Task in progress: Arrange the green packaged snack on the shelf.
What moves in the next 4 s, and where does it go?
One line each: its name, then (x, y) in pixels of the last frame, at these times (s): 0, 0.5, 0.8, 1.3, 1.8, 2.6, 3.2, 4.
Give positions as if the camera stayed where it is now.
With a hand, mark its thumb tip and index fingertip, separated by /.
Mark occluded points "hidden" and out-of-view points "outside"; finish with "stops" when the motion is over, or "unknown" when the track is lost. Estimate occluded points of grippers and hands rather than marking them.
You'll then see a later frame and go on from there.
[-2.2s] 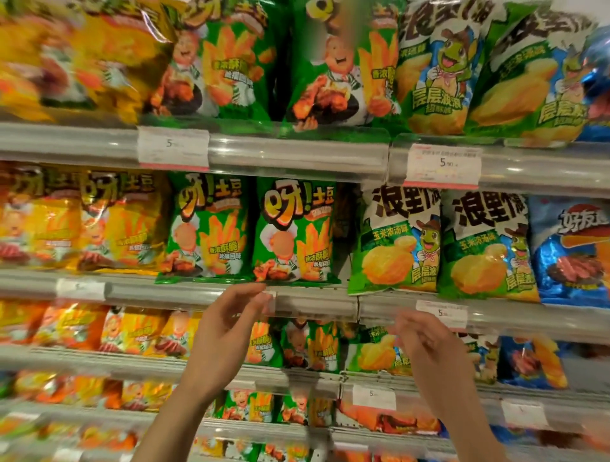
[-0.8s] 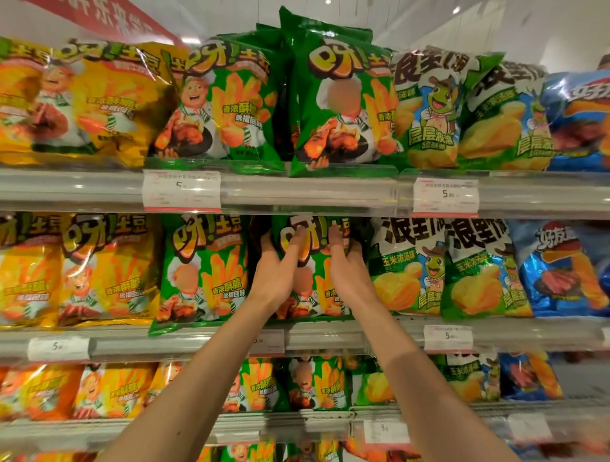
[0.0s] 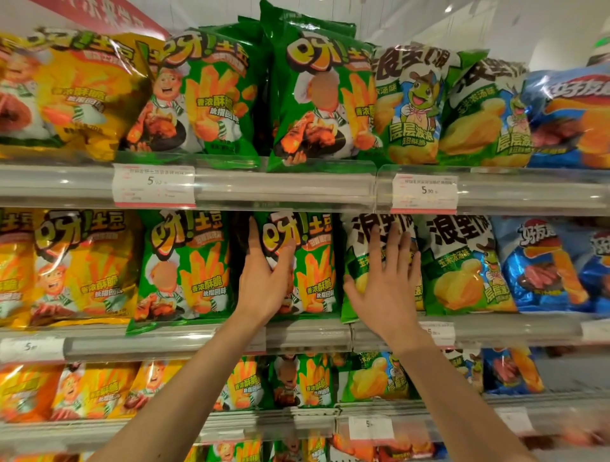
green potato stick bag: (186, 267) (186, 267) (186, 267) (186, 267) (186, 267) (193, 267) stops
left hand: (290, 240)/(248, 217) (276, 250)/(259, 217) (279, 249)/(262, 217) (222, 327)/(221, 306) (125, 326)/(133, 309) (162, 217)/(138, 212) (161, 231)/(149, 227) (174, 242)/(142, 214)
right hand: (348, 273)/(383, 228) (314, 271)/(323, 234) (311, 273)/(321, 234) (330, 341)/(330, 331) (271, 349)/(266, 347) (207, 237)/(229, 229) (205, 238)/(234, 235) (242, 258)/(281, 235)

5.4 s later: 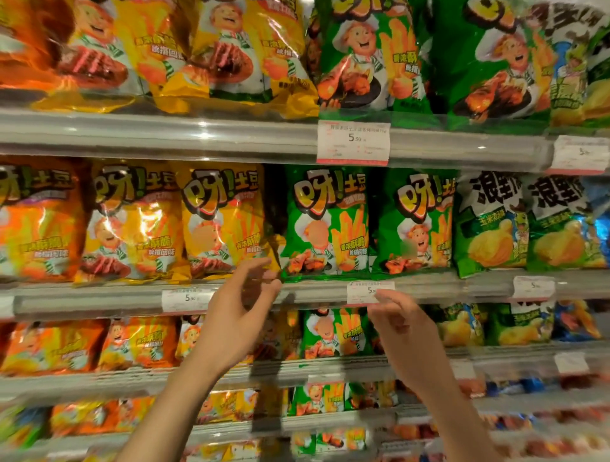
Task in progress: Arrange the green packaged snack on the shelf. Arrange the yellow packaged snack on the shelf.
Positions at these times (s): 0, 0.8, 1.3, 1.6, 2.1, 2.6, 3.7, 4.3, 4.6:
yellow potato stick bag: (226, 222) (226, 222) (217, 225) (231, 227) (234, 228) (234, 228) stops
left hand: (275, 282)/(274, 260) (193, 296)/(193, 280) (211, 223)/(173, 194) (213, 213)/(180, 191) (210, 192)/(193, 187) (209, 195)/(186, 182) (238, 206)/(202, 184) (174, 261)/(171, 241) (88, 280)/(91, 265)
right hand: (372, 310)/(371, 298) (335, 318)/(333, 307) (231, 220)/(262, 201) (238, 211)/(277, 198) (235, 193)/(266, 197) (243, 195)/(274, 196) (290, 228)/(331, 200) (264, 282)/(261, 279) (228, 302)/(229, 299)

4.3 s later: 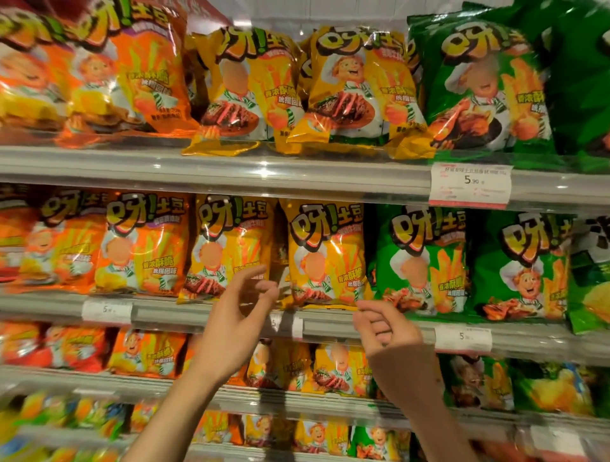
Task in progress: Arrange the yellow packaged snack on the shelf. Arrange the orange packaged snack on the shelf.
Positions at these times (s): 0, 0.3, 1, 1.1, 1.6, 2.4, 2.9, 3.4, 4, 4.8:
yellow potato stick bag: (229, 248) (229, 248) (236, 250) (240, 251) (239, 252) (247, 253) (247, 250) (237, 251) stops
left hand: (276, 289)/(272, 269) (203, 301)/(204, 287) (222, 217)/(210, 219) (223, 216)/(211, 219) (219, 212)/(208, 213) (222, 222)/(209, 217) (227, 228)/(215, 215) (167, 274)/(172, 256) (81, 292)/(90, 281) (116, 233)/(102, 208)
right hand: (355, 316)/(353, 312) (323, 334)/(320, 330) (239, 219)/(279, 217) (240, 220)/(279, 219) (235, 236)/(283, 217) (288, 253)/(302, 228) (247, 261)/(273, 230) (255, 293)/(256, 282) (225, 334)/(220, 328) (161, 249)/(192, 232)

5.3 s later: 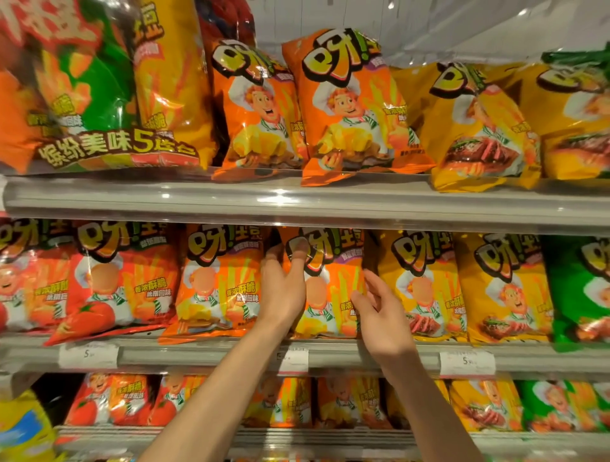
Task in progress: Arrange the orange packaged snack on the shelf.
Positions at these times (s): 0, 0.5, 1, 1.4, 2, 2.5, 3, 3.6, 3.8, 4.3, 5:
orange potato stick bag: (219, 281) (219, 281) (219, 281) (219, 281) (219, 281) (219, 281) (219, 281) (219, 281) (219, 281) (219, 281) (233, 278)
left hand: (302, 240)/(292, 243) (302, 246)/(282, 242) (308, 247)/(277, 234) (331, 269)/(278, 235) (331, 264)/(283, 237) (320, 261)/(295, 235) (326, 262)/(302, 232) (279, 315)/(275, 293) (240, 320)/(241, 302) (176, 299)/(177, 275) (215, 267)/(193, 238)
right hand: (354, 290)/(364, 268) (339, 258)/(362, 257) (352, 267)/(372, 250) (389, 279)/(402, 251) (375, 276)/(381, 255) (351, 269)/(366, 242) (356, 273)/(368, 248) (383, 331)/(378, 320) (385, 338)/(373, 333) (268, 300)/(261, 302) (257, 266)/(280, 247)

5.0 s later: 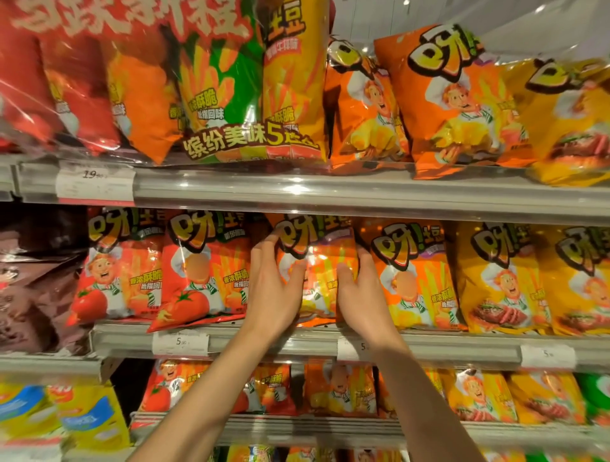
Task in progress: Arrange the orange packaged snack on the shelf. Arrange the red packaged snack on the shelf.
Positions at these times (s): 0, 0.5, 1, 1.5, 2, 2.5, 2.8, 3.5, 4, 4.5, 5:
orange potato stick bag: (316, 270) (314, 272) (319, 271) (331, 272) (324, 272) stops
red tomato potato stick bag: (205, 267) (205, 267) (205, 267) (205, 267) (205, 267) (205, 267) (205, 267) (196, 266) (227, 268) (232, 269) (233, 269)
left hand: (304, 258)/(278, 231) (293, 239)/(272, 235) (307, 240)/(280, 213) (324, 246)/(296, 216) (286, 279)/(276, 250) (185, 326)/(189, 312) (160, 303)/(160, 290) (171, 257)/(153, 229) (208, 244)/(186, 227) (202, 224)/(201, 221) (202, 224)/(202, 224)
right hand: (344, 258)/(359, 241) (336, 251)/(357, 249) (363, 259)/(368, 237) (383, 267)/(391, 251) (377, 301)/(375, 296) (315, 363)/(311, 366) (281, 318)/(276, 322) (211, 257)/(243, 230) (231, 252)/(279, 240) (245, 238)/(283, 245) (241, 243)/(279, 233)

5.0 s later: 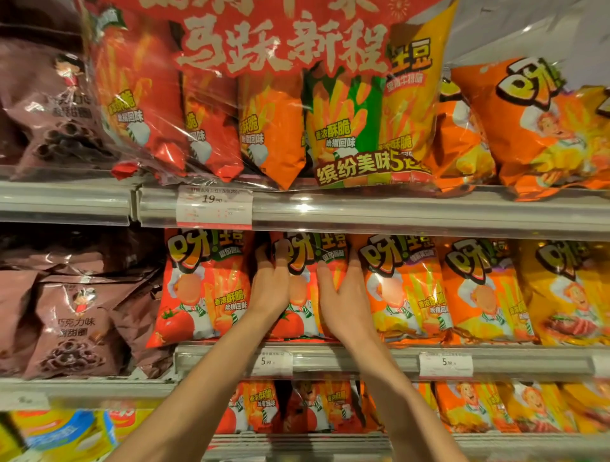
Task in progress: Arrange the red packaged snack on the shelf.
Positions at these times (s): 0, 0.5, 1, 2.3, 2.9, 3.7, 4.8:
red tomato potato stick bag: (205, 286) (205, 286) (205, 286) (207, 283) (218, 282) stops
left hand: (280, 242)/(270, 241) (340, 288)/(305, 242) (327, 292)/(302, 254) (195, 263)/(166, 238) (185, 246)/(179, 242) (194, 248)/(183, 243) (226, 284)/(196, 249)
right hand: (324, 261)/(352, 250) (378, 280)/(403, 269) (389, 292)/(399, 273) (220, 272)/(258, 262) (231, 262)/(262, 259) (223, 264)/(267, 260) (274, 294)/(303, 263)

